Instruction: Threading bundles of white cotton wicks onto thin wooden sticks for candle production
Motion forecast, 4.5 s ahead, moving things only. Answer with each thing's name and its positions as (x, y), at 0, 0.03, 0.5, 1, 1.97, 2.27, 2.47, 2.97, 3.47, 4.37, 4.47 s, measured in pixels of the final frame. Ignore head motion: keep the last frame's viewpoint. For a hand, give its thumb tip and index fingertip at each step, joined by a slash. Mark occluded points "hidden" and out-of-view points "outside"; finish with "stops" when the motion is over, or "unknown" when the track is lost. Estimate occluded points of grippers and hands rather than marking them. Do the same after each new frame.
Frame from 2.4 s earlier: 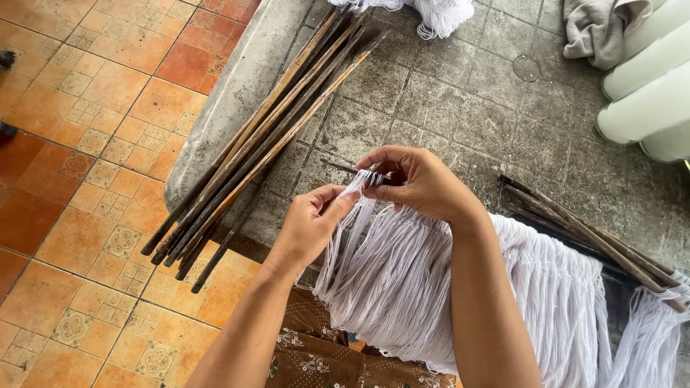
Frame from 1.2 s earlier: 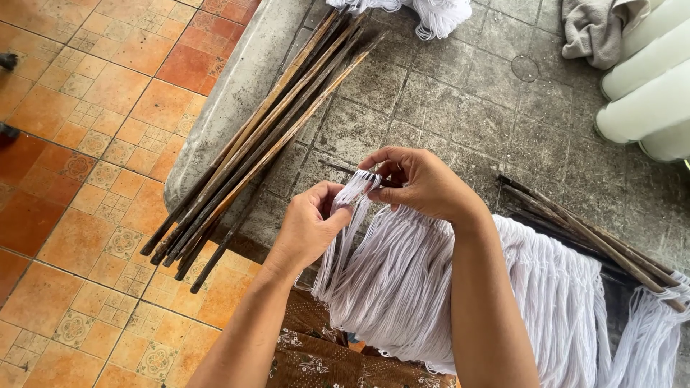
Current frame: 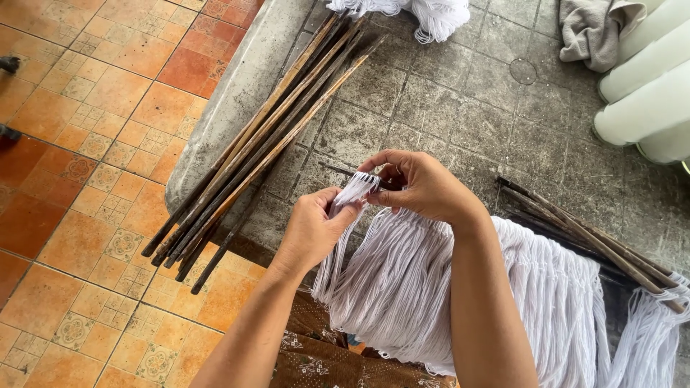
small bundle of white wicks: (341, 224) (341, 224) (342, 225) (347, 228) (362, 238) (348, 234) (340, 231) (354, 236) stops
dark stick loaded with white wicks: (464, 265) (464, 265) (465, 266) (469, 275) (475, 270) (470, 276) (465, 273) (471, 277) stops
left hand: (361, 212)/(358, 218) (360, 210)/(358, 217) (363, 214)/(361, 215) (364, 202)/(362, 193) (351, 292)/(340, 321) unknown
right hand: (369, 201)/(365, 173) (369, 201)/(365, 173) (368, 203)/(364, 173) (390, 206)/(384, 191) (394, 195)/(377, 172) (385, 199)/(374, 178) (366, 195)/(362, 169) (364, 202)/(361, 172) stops

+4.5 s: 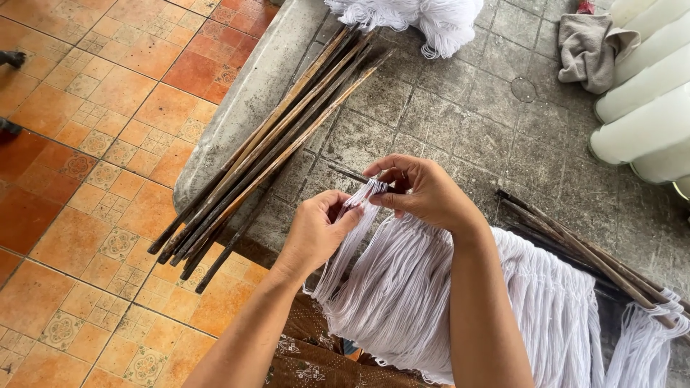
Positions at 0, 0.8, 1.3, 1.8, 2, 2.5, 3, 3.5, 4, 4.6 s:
light brown wooden stick: (277, 160) (277, 160) (277, 160) (277, 160) (277, 160) (277, 160) (277, 160) (277, 160) (294, 169) (175, 242)
small bundle of white wicks: (350, 235) (348, 234) (347, 235) (348, 235) (347, 235) (329, 229) (344, 225) (342, 231) stops
dark stick loaded with white wicks: (466, 277) (466, 278) (465, 277) (465, 277) (465, 277) (458, 272) (449, 272) (447, 270) (450, 271) (451, 274)
left hand: (364, 214)/(360, 212) (358, 215)/(356, 213) (366, 217)/(361, 216) (366, 222)/(359, 216) (365, 220)/(361, 216) (317, 174)/(322, 153) (347, 205)/(355, 196) (306, 161)/(304, 143) (322, 154)/(324, 152) (204, 249)/(220, 209)
right hand: (367, 206)/(366, 176) (370, 205)/(368, 177) (372, 205)/(371, 177) (373, 205)/(371, 179) (372, 205)/(371, 179) (372, 206)/(368, 178) (380, 201)/(381, 183) (375, 201)/(373, 185) (375, 202)/(370, 183) (376, 205)/(367, 189)

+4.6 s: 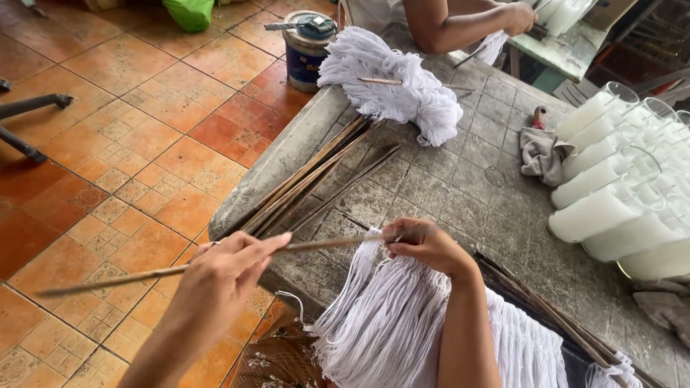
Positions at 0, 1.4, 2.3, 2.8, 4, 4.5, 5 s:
light brown wooden stick: (229, 261) (277, 298) (555, 244) (604, 353) (596, 349) stops
small bundle of white wicks: (356, 274) (358, 281) (528, 387) outside outside stops
small bundle of white wicks: hidden hidden hidden hidden (376, 290) (352, 313) (370, 288)
dark stick loaded with white wicks: (442, 325) (445, 328) (469, 344) (469, 344) (455, 335) (453, 330) (452, 327)
left hand: (266, 263)/(286, 233) (328, 270)/(335, 253) (640, 283)/(669, 283) (645, 381)/(674, 380) (391, 277)/(396, 274) outside (399, 269)/(391, 262)
right hand: (388, 250)/(381, 238) (391, 254)/(378, 229) (552, 335)/(544, 361) outside (402, 261)/(402, 250) (404, 263)/(401, 247) (399, 262)/(397, 242)

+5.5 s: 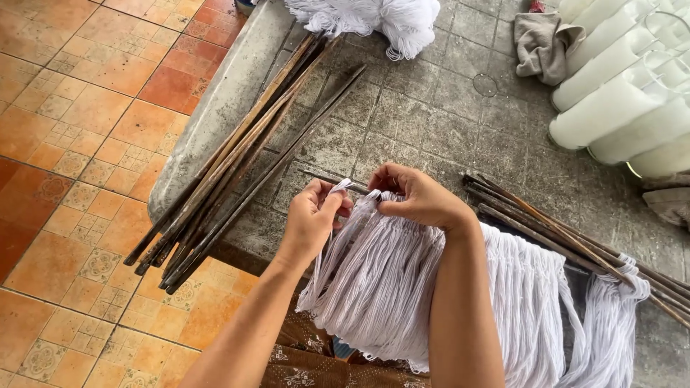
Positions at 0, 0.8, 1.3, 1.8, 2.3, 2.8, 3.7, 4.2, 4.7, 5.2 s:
left hand: (343, 202)/(350, 203) (350, 207)/(351, 212) (351, 211)/(354, 212) (349, 203)/(347, 201) (362, 224)/(357, 220) (356, 216)/(356, 227) (349, 208)/(347, 205) (360, 227)/(358, 219) (347, 206)/(346, 205) (355, 218)/(359, 221)

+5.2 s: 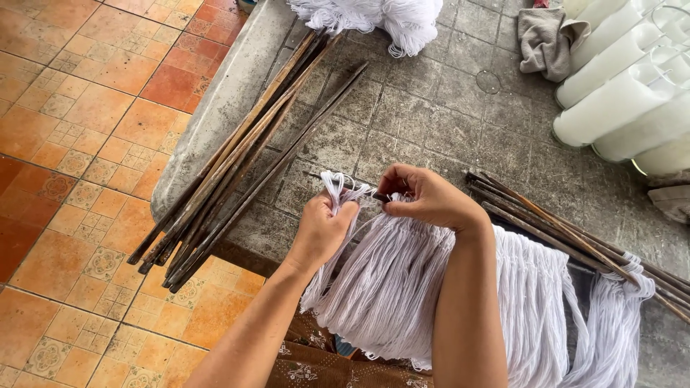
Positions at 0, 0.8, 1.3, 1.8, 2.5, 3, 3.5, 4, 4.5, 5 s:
small bundle of white wicks: (333, 237) (332, 250) (337, 236) (335, 238) (321, 241) (324, 232) (315, 242) (323, 243) stops
dark stick loaded with white wicks: (448, 269) (448, 266) (444, 266) (447, 268) (440, 269) (437, 270) (436, 272) (441, 267) (434, 266) (436, 265)
left hand: (355, 216)/(359, 219) (304, 379)/(288, 347) (357, 205)/(350, 222) (343, 212)/(350, 225) (300, 323)/(285, 326) (324, 179)/(326, 179) (346, 214)/(349, 217) (288, 379)/outside (338, 227)/(329, 209) (324, 224)/(324, 215)
right hand: (377, 213)/(376, 192) (372, 205)/(369, 194) (359, 208)/(355, 186) (364, 213)/(360, 194) (347, 205)/(345, 191) (353, 202)/(352, 191) (351, 208)/(338, 190) (357, 206)/(334, 182) (330, 201)/(328, 178) (328, 205)/(326, 185)

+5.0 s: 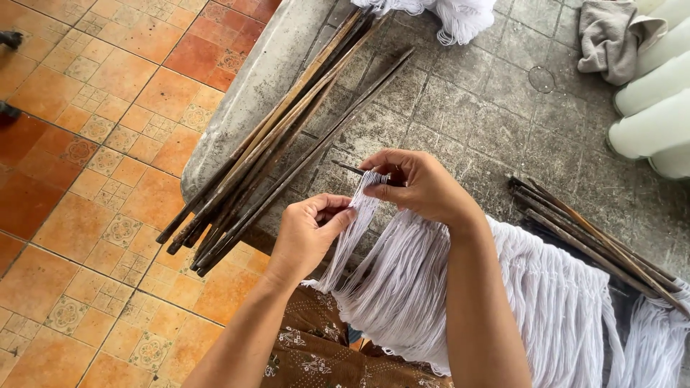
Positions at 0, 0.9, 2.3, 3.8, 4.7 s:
left hand: (354, 214)/(354, 204) (355, 202)/(343, 194) (360, 207)/(356, 197) (362, 206)/(358, 204) (370, 214)/(367, 205)
right hand: (362, 195)/(361, 173) (366, 196)/(364, 172) (372, 197)/(369, 171) (380, 201)/(376, 175) (382, 201)/(376, 174)

